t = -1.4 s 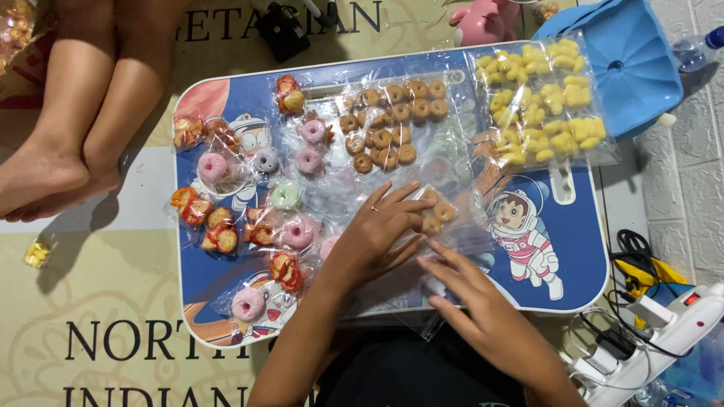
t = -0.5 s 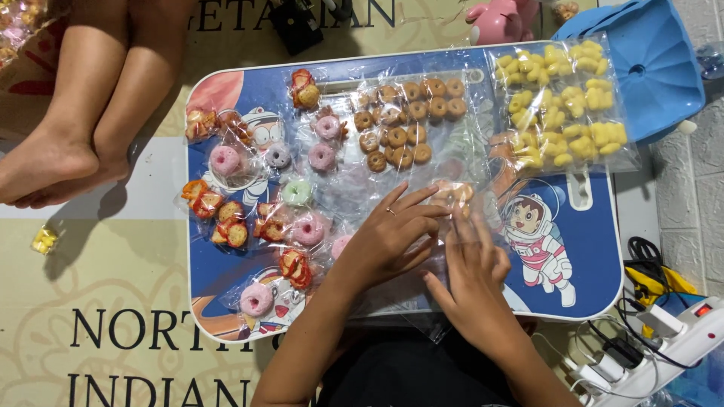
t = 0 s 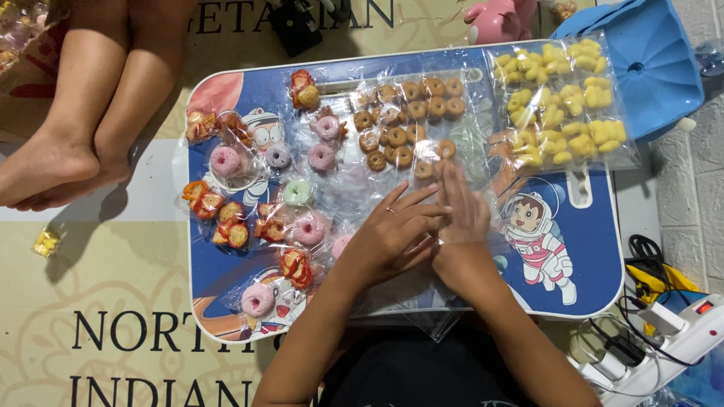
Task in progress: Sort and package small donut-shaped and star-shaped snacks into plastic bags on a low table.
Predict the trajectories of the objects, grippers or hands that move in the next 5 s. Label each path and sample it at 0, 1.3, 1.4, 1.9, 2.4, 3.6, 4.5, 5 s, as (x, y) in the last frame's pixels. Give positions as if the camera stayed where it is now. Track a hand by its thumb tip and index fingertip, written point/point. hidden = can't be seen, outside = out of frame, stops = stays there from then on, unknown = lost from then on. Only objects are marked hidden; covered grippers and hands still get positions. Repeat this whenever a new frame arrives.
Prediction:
small packet of brown donut snacks: (434, 159) (433, 142) stops
left hand: (440, 238)/(434, 237) (442, 241)/(435, 241) (442, 244)/(434, 242) (456, 258)/(444, 237) (384, 386)/(359, 350) (322, 282)/(258, 225) (262, 215)/(230, 177) (262, 212)/(232, 177)
right hand: (428, 231)/(435, 176) (423, 203)/(419, 167) (425, 215)/(420, 181) (414, 255)/(411, 218) (409, 249)/(412, 211) (412, 253)/(417, 213) (409, 251)/(414, 210) (407, 250)/(412, 208)

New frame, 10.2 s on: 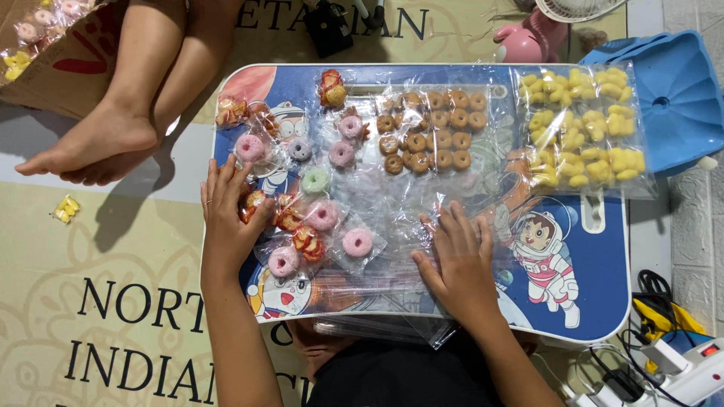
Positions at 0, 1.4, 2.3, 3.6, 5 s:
left hand: (276, 201)/(253, 165) (275, 201)/(253, 166) (274, 202)/(253, 166) (241, 161)/(243, 145) (190, 142)/(200, 147)
right hand: (413, 254)/(422, 213) (414, 255)/(422, 215) (413, 255)/(423, 214) (420, 265)/(415, 240) (424, 262)/(416, 243)

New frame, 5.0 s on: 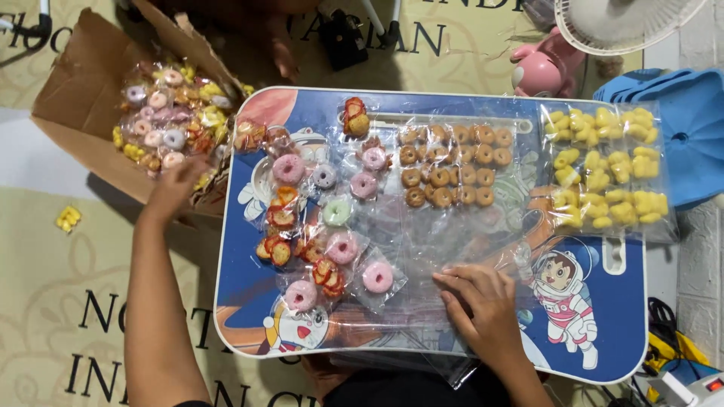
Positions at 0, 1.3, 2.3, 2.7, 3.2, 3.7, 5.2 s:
handful of yellow and brown snack packets: hidden hidden (166, 161) (165, 162) (320, 210) (322, 223) (310, 220)
loosely filled bag of yellow snacks: hidden hidden hidden (179, 142) (179, 142) (179, 142) (139, 109)
left hand: (205, 161)/(212, 163) (220, 153)/(190, 152) (167, 153)/(159, 144) (157, 154)/(143, 144) (334, 210)/(333, 180) (326, 214)/(331, 131) (213, 109)/(153, 107)

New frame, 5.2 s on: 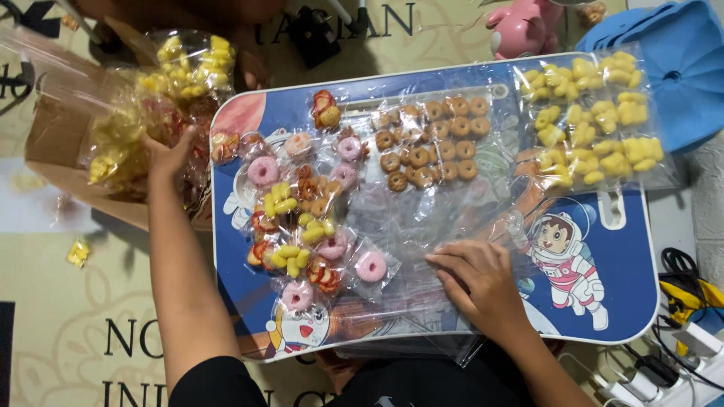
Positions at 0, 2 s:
loosely filled bag of yellow snacks: (116, 138) (145, 132)

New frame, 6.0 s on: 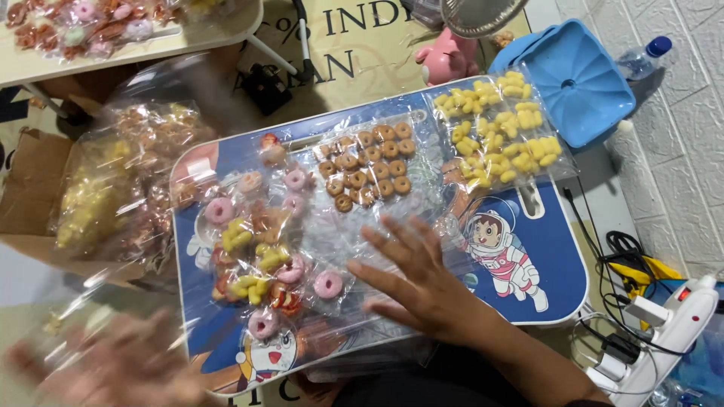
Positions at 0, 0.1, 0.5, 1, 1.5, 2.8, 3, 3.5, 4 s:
empty clear plastic bag: (158, 249) (283, 199) (414, 204) (427, 215) (439, 249) (479, 251) (454, 254) (411, 252) (407, 228)
left hand: (112, 320)/(34, 324) (197, 280)/(148, 261) (342, 267)/(313, 218) (374, 221)/(305, 149) (407, 182)/(401, 156) (366, 229)/(374, 216) (352, 221)/(355, 217) (370, 227)/(372, 224) (397, 248)/(395, 246)
right hand: (367, 307)/(354, 270) (360, 259)/(354, 227) (416, 197)/(478, 169) (504, 125)/(511, 122) (519, 130)/(525, 131) (558, 199)/(569, 165) (517, 215)/(521, 177) (434, 216)/(446, 170) (383, 254)/(401, 211)

